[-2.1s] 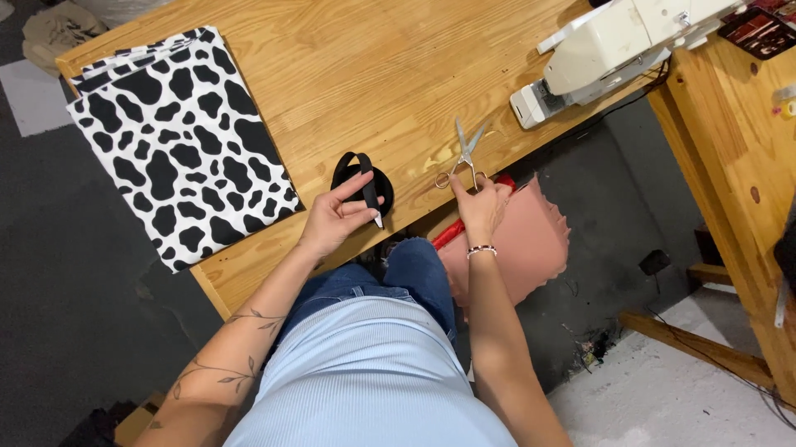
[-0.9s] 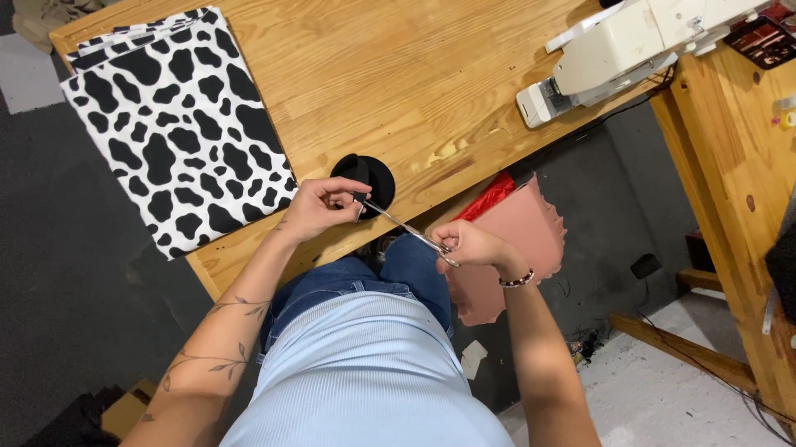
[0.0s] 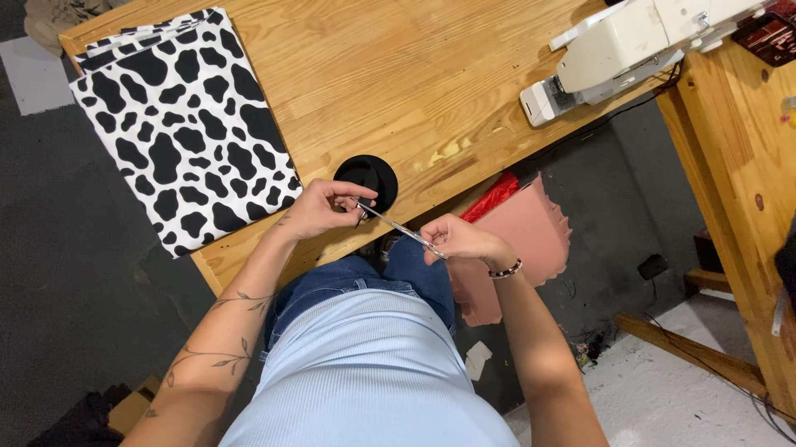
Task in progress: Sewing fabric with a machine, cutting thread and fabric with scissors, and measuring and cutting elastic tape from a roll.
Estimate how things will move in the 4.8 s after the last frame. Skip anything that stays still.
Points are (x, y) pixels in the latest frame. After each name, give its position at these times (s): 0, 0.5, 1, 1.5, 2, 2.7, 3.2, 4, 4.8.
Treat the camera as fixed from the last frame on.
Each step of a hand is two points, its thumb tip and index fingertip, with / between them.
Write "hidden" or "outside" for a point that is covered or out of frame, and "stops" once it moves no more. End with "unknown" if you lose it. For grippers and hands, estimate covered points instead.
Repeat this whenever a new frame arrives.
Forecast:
silver metal scissors: (405, 231) (406, 231) (405, 231) (445, 188) (432, 153) stops
black elastic end with white label: (362, 211) (363, 211) (362, 211) (361, 211) (373, 204) (391, 193) (390, 203) (398, 198) (410, 201)
left hand: (358, 217)/(370, 194) (359, 218)/(371, 195) (359, 217)/(372, 192) (359, 217)/(374, 183) (374, 203)/(381, 170) (387, 186)/(391, 175) (390, 194)/(385, 176) (396, 201)/(390, 191) (406, 201)/(411, 195)
right hand: (417, 263)/(427, 257) (417, 263)/(427, 259) (418, 261)/(426, 262) (437, 219)/(447, 220) (429, 187)/(433, 177) (391, 202)/(399, 192) (388, 213)/(397, 190) (399, 208)/(408, 194) (401, 210)/(422, 212)

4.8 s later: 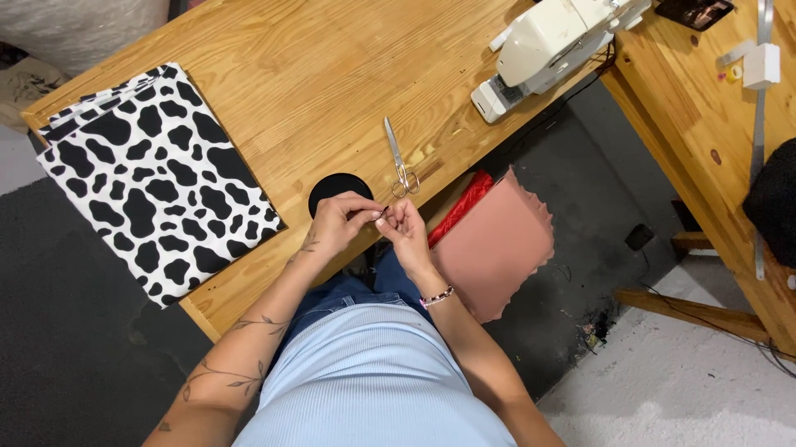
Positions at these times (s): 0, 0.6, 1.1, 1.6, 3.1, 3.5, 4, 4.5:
black elastic end with white label: (383, 212) (384, 217) (378, 214) (377, 229) (399, 217) (389, 212) (394, 216) (387, 199)
left hand: (379, 212)/(383, 206) (378, 217)/(385, 213) (372, 218)/(375, 205) (377, 223)/(377, 220) (392, 209)/(392, 215) (380, 200)/(383, 209) (383, 205)/(386, 212) (379, 195)/(384, 198)
right hand: (376, 222)/(396, 220) (381, 223)/(407, 228) (384, 209)/(392, 194) (385, 221)/(395, 219) (413, 210)/(421, 239) (414, 200)/(423, 205) (417, 196)/(409, 198) (386, 207)/(390, 198)

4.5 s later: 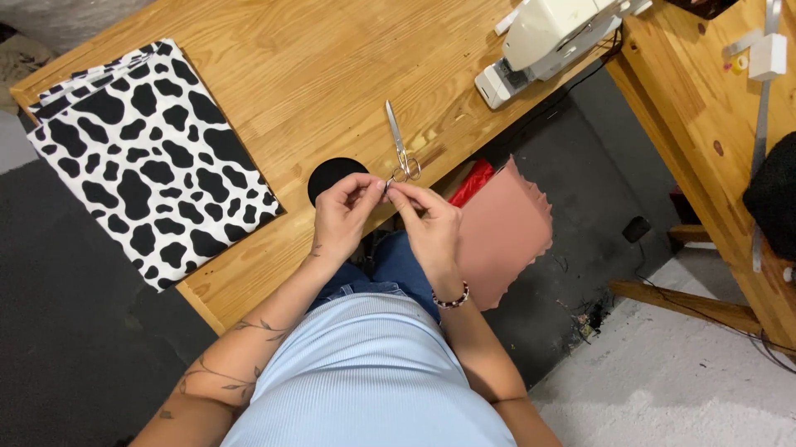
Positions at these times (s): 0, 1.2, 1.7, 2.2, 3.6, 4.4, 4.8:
black elastic end with white label: (387, 185) (392, 204) (390, 197) (398, 202) outside outside outside
left hand: (378, 181)/(383, 184) (389, 198)/(391, 199) (379, 191)/(389, 196) (399, 213)/(395, 202) outside outside outside
right hand: (386, 193)/(389, 184) (399, 198)/(394, 198) (400, 197)/(395, 195) (398, 208)/(400, 202) outside outside outside

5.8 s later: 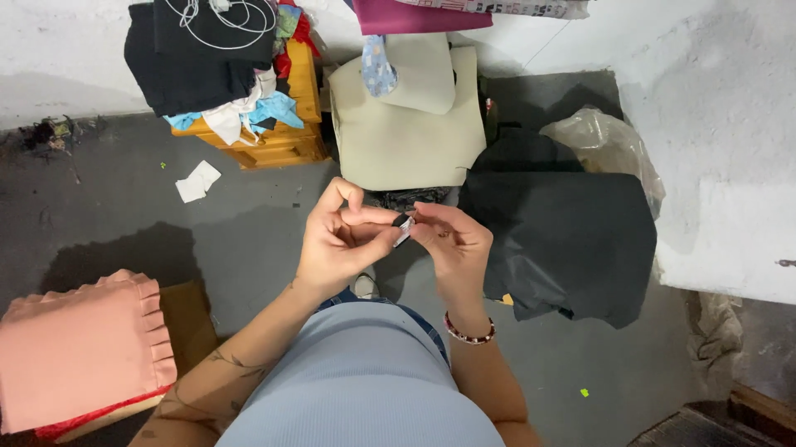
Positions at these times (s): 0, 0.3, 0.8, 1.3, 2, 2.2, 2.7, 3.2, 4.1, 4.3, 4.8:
black elastic end with white label: (403, 230) (405, 232) (397, 234) (388, 226) (390, 202) (439, 203) (638, 184) (769, 134) hidden hidden hidden
left hand: (398, 235)/(364, 216) (395, 233)/(359, 217) (385, 234)/(349, 220) (379, 226)/(341, 215) (386, 200)/(379, 210) (428, 195)/(427, 207) (599, 174)/(612, 157) (660, 158)/(673, 148) (609, 165)/(611, 158) (604, 160)/(610, 156) (408, 266)/(408, 268)
right hand: (412, 219)/(418, 206) (413, 222)/(421, 209) (410, 222)/(415, 214) (399, 216)/(401, 211) (410, 203)/(417, 196) (435, 205)/(455, 197) (630, 184)/(637, 183) (775, 146)/(768, 146) (621, 191)/(626, 183) (546, 185)/(547, 174) (385, 165)/(392, 174)

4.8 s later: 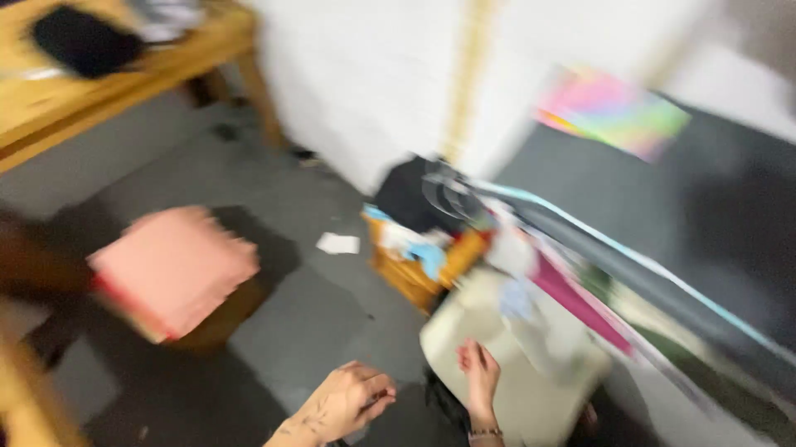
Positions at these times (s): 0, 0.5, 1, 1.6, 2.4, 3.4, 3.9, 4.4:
silver metal scissors: hidden outside outside outside outside outside (12, 127) (77, 34)
roll of black elastic tape: hidden (10, 322) (10, 322) (10, 322) (21, 303) outside (53, 172) (107, 113)
left hand: (393, 389)/(390, 391) (180, 285)/(183, 282) (152, 207)/(149, 207) (46, 278)/(41, 278) (44, 298)/outside outside (81, 162)/(13, 165) (126, 109)/(80, 102)
right hand: (464, 337)/(460, 348) (240, 261)/(235, 259) (219, 200)/(215, 200) (51, 277)/(43, 278) (14, 267)/outside outside (71, 154)/(57, 162) (91, 33)/(74, 31)

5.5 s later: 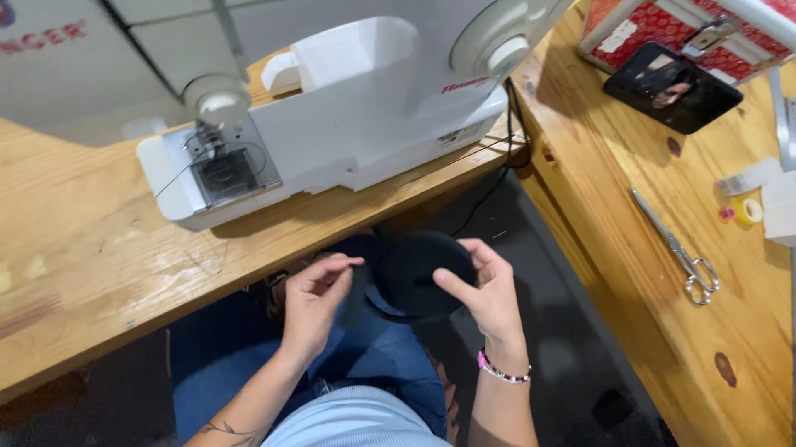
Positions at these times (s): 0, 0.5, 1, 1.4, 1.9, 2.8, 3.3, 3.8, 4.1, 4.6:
roll of black elastic tape: (423, 276) (459, 260) (438, 261) (427, 285) (463, 306) (464, 287) (443, 303) (455, 331) (447, 329) (439, 321)
left hand: (360, 275)/(361, 263) (196, 308)/(176, 292) (300, 302)/(276, 271) (411, 283)/(412, 284) (453, 285)/(452, 298) (408, 251)/(400, 243) (352, 219)/(346, 226) (364, 235)/(372, 245) (387, 246)/(393, 256) (398, 254)/(404, 264)
right hand: (430, 277)/(443, 244) (456, 275)/(469, 253) (444, 271)/(455, 253) (432, 297)/(453, 262) (482, 292)/(482, 276) (464, 295)/(482, 290) (443, 306)/(451, 312) (452, 333)/(457, 337) (447, 333)/(450, 341) (439, 325)/(440, 329)

